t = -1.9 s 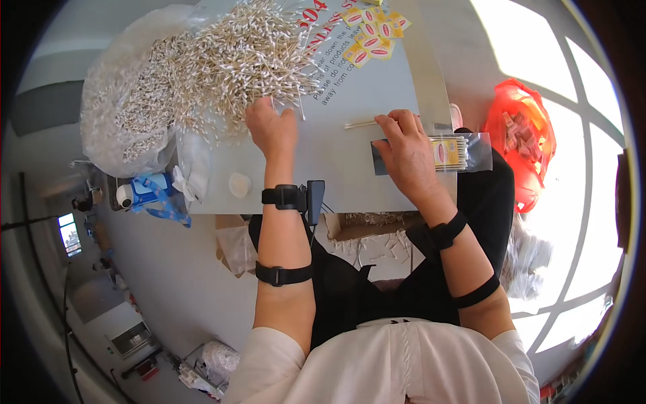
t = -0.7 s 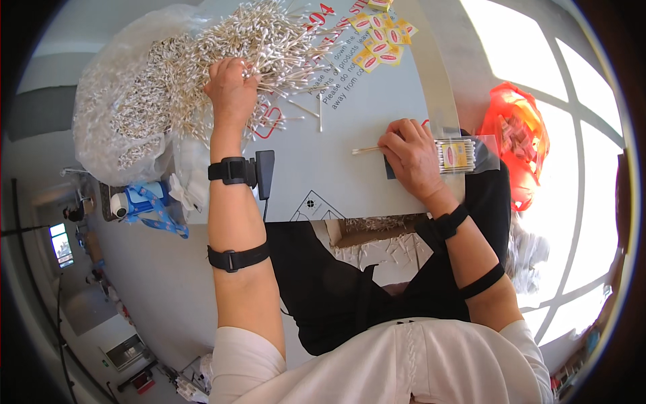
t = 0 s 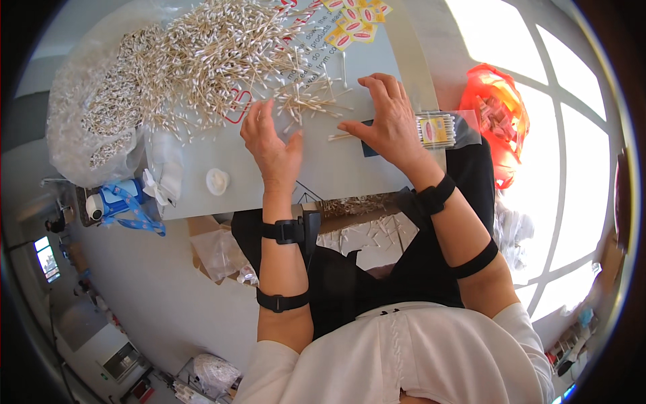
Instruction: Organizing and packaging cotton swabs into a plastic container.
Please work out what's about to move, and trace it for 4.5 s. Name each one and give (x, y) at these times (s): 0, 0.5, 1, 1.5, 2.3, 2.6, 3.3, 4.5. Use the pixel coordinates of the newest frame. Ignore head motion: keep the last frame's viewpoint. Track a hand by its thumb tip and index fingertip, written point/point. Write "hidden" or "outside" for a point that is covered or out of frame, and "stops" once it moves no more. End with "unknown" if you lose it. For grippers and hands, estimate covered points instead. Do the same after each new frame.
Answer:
bunch of cotton swabs: (306, 101) (312, 107) (347, 122) (349, 127) (348, 125) (347, 126) (350, 128) (355, 131)
left hand: (301, 132)/(271, 98) (295, 116)/(284, 87) (345, 146)/(340, 120) (337, 149)/(328, 122) (319, 121)/(319, 111) (320, 126)/(320, 122) (310, 139)/(306, 126) (341, 142)/(325, 116)
right hand: (349, 116)/(361, 98) (356, 115)/(357, 111) (367, 122)/(368, 117) (371, 98)/(374, 97) (374, 112)/(372, 107) (373, 109)/(375, 106) (366, 93)/(369, 92) (372, 84)/(379, 84)

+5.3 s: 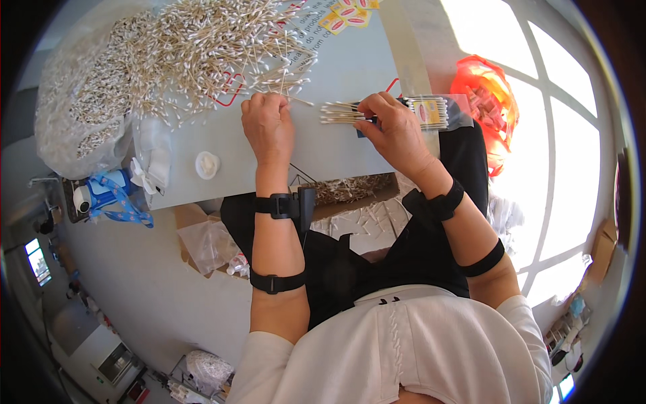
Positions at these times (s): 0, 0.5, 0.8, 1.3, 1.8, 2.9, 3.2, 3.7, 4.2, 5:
single cotton swab: hidden hidden hidden (311, 121) (308, 114) (258, 90) hidden hidden hidden hidden
left hand: (286, 110)/(284, 102) (290, 110)/(290, 101) (314, 100)/(317, 92) (255, 125)/(255, 115) (302, 128)/(296, 126) (260, 110)/(257, 112) (308, 101)/(305, 92) (290, 97)/(283, 86) (286, 92)/(282, 87) (235, 141)/(232, 132)
right hand: (359, 125)/(367, 114) (358, 121)/(361, 100) (357, 124)/(357, 109) (354, 159)/(348, 152) (355, 161)/(353, 157) (350, 184)/(349, 180) (363, 138)/(370, 131) (325, 89)/(314, 68) (326, 73)/(329, 74) (353, 112)/(354, 106)

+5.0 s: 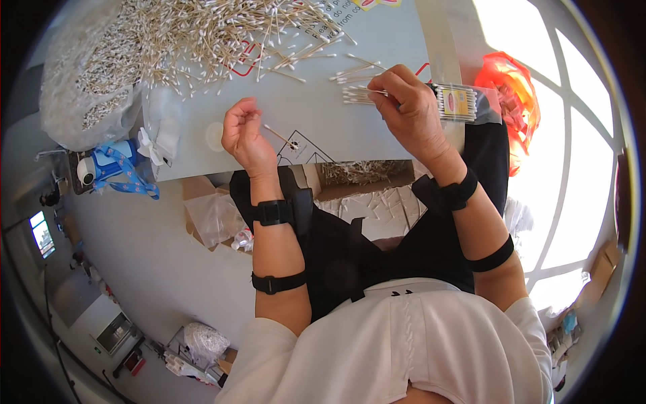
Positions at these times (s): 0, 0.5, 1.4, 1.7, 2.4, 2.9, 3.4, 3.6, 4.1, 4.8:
bunch of cotton swabs: (361, 94) (366, 94) (375, 103) (372, 105) (370, 101) (369, 100) (375, 100) stops
left hand: (250, 114)/(247, 105) (347, 128)/(350, 123) (386, 123)/(366, 79) (390, 124)/(359, 81) (338, 82)/(320, 59) (344, 95)/(325, 64) (382, 115)/(359, 72) (382, 115)/(360, 71) (339, 76)/(330, 52) (383, 135)/(357, 89)
right hand: (379, 93)/(380, 87) (389, 68)/(391, 59) (385, 63)/(384, 56) (374, 68)/(373, 65) (402, 76)/(399, 60) (402, 79)/(398, 68) (389, 89)/(391, 87) (390, 84)/(392, 81) (389, 71)/(387, 54) (403, 126)/(413, 94)

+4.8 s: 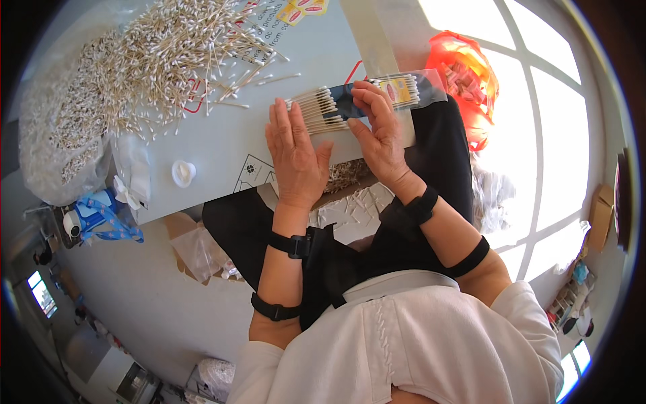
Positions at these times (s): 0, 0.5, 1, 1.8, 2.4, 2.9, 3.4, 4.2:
bunch of cotton swabs: (316, 111) (320, 108) (317, 109) (328, 106) stops
left hand: (333, 139)/(298, 101) (323, 118)/(297, 82) (286, 93)/(275, 73) (347, 139)/(314, 93) unknown
right hand: (349, 127)/(351, 93) (338, 125)/(340, 85) (332, 87)/(331, 65) (360, 120)/(357, 115) (355, 123)/(350, 116) (352, 122)/(349, 115) (349, 114)/(345, 102) (344, 109)/(342, 101)

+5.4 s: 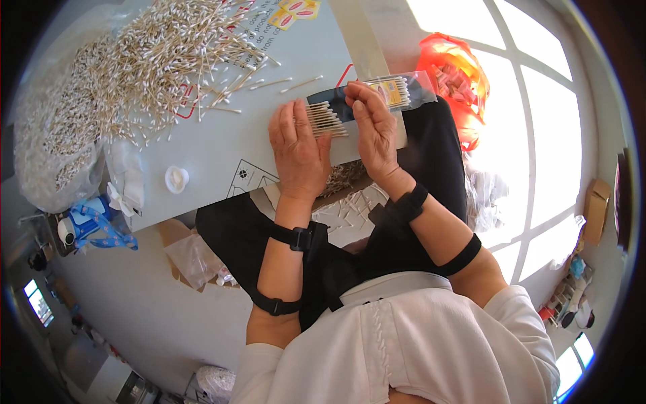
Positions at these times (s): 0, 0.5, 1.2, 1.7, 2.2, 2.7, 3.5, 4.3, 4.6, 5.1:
bunch of cotton swabs: (322, 119) (323, 114) (342, 104) (345, 101) (358, 99) (363, 97) (367, 93) (387, 94) stops
clear plastic swab packet with yellow label: (395, 92) (395, 92) (409, 88) (388, 94) (381, 93) (378, 93) (383, 94) (387, 93) (394, 92) (396, 92)
left hand: (332, 132)/(299, 98) (302, 104)/(284, 82) (357, 126)/(329, 83) (356, 131)/(331, 88) (370, 126)/(345, 82) (374, 116)/(351, 77) (351, 85)/(333, 63) (369, 79)/(356, 58) (306, 93)/(295, 78) (262, 94)/(262, 83)
right hand: (352, 100)/(346, 86) (337, 96)/(333, 78) (356, 117)/(339, 79) (369, 106)/(369, 69) (376, 108)/(381, 69) (376, 109)/(379, 71) (393, 79)/(384, 64) (395, 77)/(384, 63) (412, 75)/(418, 59) (313, 93)/(314, 89)

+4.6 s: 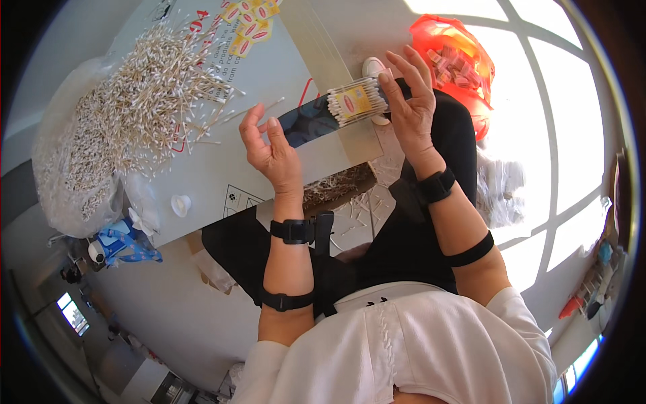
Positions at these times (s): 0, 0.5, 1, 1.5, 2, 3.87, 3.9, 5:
small bunch of cotton swabs: hidden (268, 117) (274, 137) (274, 137) (275, 136) (268, 135) stops
left hand: (274, 117)/(262, 104) (242, 120)/(238, 111) (244, 141)/(238, 135) (242, 124)/(234, 120) (252, 117)/(246, 116) (205, 143)/(200, 137) (206, 141)/(202, 134) (171, 120)/(172, 120)
right hand: (379, 77)/(383, 56) (286, 112)/(286, 109) (293, 131)/(290, 121) (291, 131)/(291, 128) stops

